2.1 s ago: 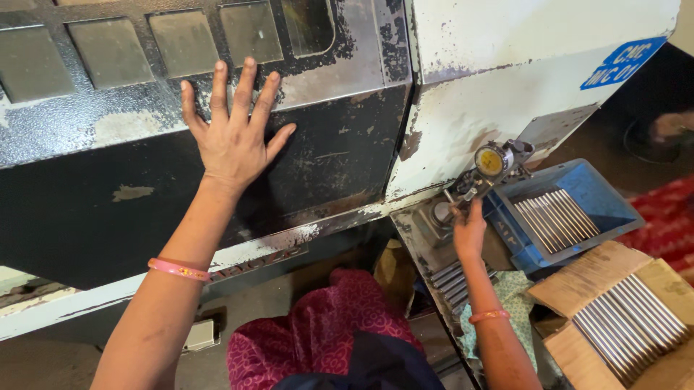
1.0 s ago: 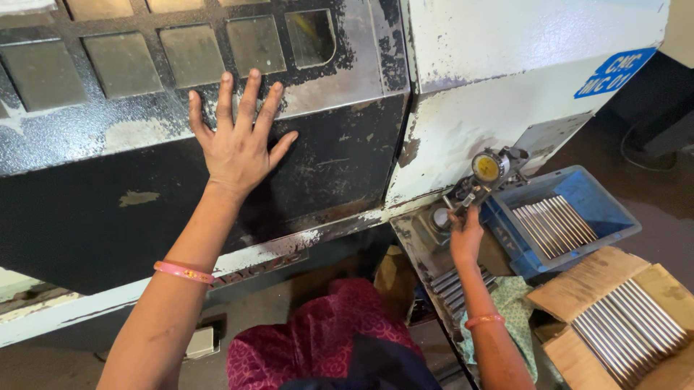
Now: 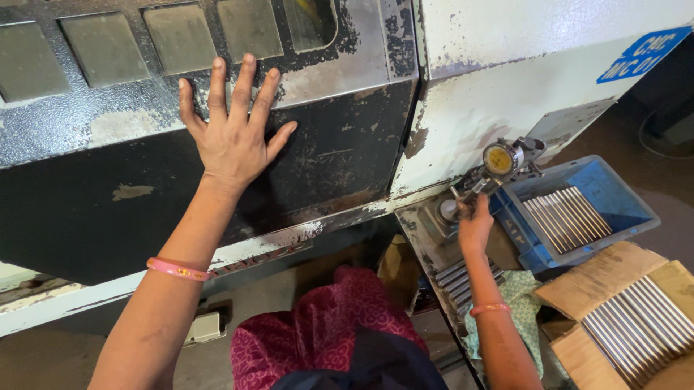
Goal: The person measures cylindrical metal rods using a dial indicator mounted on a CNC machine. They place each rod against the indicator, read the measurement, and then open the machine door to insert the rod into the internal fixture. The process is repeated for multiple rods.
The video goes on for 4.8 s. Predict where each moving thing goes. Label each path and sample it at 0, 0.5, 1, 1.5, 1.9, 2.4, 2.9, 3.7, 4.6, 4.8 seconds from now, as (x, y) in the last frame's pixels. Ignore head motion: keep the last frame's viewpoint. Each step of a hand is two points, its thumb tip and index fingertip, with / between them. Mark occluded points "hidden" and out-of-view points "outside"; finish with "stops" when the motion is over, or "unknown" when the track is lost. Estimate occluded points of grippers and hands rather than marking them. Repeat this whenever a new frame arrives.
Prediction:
left hand: (289, 126)/(270, 75) (285, 126)/(262, 80) (280, 126)/(258, 81) (290, 124)/(269, 78) (298, 125)/(279, 79) (308, 122)/(289, 76) (315, 120)/(296, 71) (314, 121)/(295, 73) (307, 123)/(288, 77) (305, 124)/(289, 79)
right hand: (464, 203)/(468, 195) (461, 203)/(467, 192) (458, 202)/(466, 191) (464, 203)/(472, 192) (469, 204)/(476, 195) (474, 202)/(482, 193) (475, 200)/(484, 191) stops

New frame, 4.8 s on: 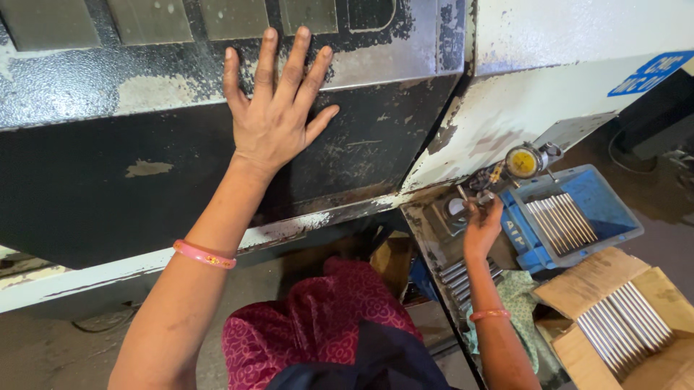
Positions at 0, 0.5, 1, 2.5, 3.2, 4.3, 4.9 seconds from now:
right hand: (474, 207)/(487, 193) (479, 206)/(496, 191) (477, 202)/(487, 189) (485, 199)/(497, 185) (485, 196)/(501, 182) (473, 210)/(476, 200) (480, 208)/(488, 193)

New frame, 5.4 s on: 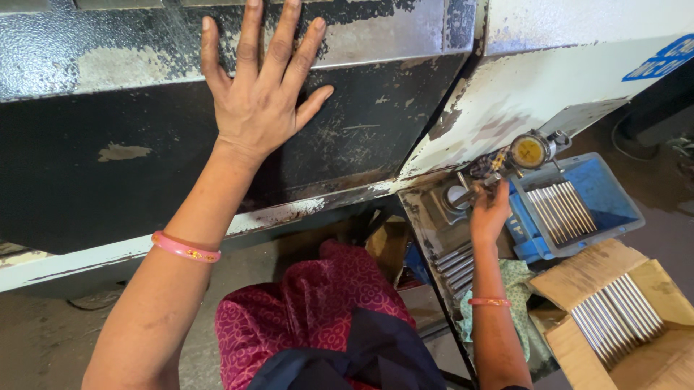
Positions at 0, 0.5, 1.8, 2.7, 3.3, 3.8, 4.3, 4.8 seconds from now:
shiny steel rod: (477, 188) (478, 187) (482, 190) (483, 184) (485, 185) (489, 184) stops

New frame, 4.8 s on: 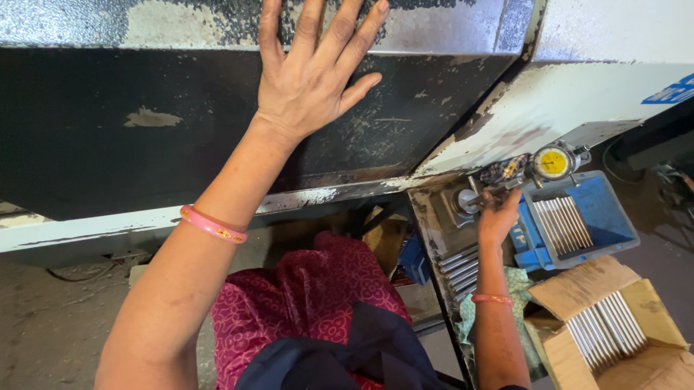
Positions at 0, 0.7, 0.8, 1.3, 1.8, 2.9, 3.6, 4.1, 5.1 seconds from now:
shiny steel rod: (496, 191) (496, 191) (496, 191) (495, 191) (499, 201) (458, 311) (490, 307) (492, 317) (454, 281)
black U-shaped snap gauge: hidden hidden hidden hidden hidden hidden hidden (470, 309) (445, 277)
green patterned cloth: (506, 310) (506, 310) (506, 310) (506, 310) (506, 310) (506, 310) (498, 307) (488, 296) (511, 315)
left hand: (362, 80)/(368, 16) (359, 80)/(364, 17) (359, 81)/(365, 17) (358, 79)/(362, 17) (353, 82)/(355, 18) (388, 199)/(387, 169) (462, 283)/(467, 297) (461, 286)/(463, 283) (446, 249)/(462, 265)
right hand: (486, 194)/(500, 186) (487, 194)/(501, 186) (487, 194)/(501, 186) (486, 193)/(502, 184) (488, 203)/(506, 190) (449, 318)/(459, 308) (472, 306)/(471, 307) (474, 315)/(475, 321) (453, 288)/(445, 277)

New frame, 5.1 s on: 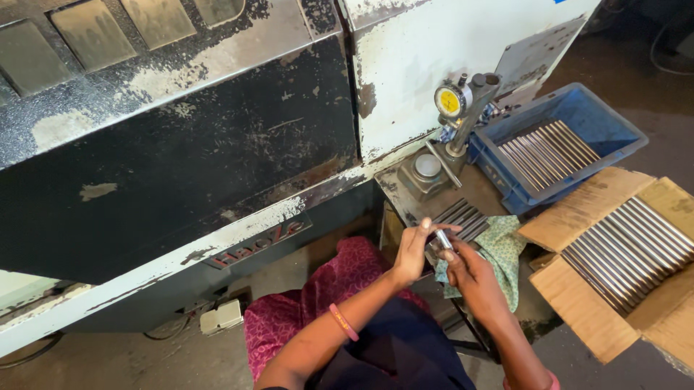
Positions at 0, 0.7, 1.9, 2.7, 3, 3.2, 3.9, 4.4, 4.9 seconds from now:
shiny steel rod: (449, 248) (434, 245) (410, 235) (406, 248) (462, 213) (535, 167) (535, 153) hidden hidden
black U-shaped snap gauge: (436, 247) (422, 239) (366, 222) (370, 229) hidden hidden hidden hidden (499, 284)
green patterned cloth: (490, 258) (490, 258) (490, 258) (490, 258) (490, 258) (490, 258) (507, 265) (500, 274) (500, 274)
left hand: (424, 220)/(454, 231) (411, 216)/(440, 226) (345, 199)/(381, 210) (352, 206)/(385, 214) (422, 214)/(424, 228) (470, 244)/(450, 241) (512, 286)/(502, 271) (497, 301)/(515, 278) (463, 262)/(458, 244)
right hand: (447, 255)/(441, 247) (432, 252)/(434, 252) (413, 225)/(404, 247) (402, 242)/(394, 256) (465, 215)/(457, 214) (530, 171)/(527, 165) (534, 152)/(530, 142) (507, 170)/(507, 163) (473, 248)/(464, 233)

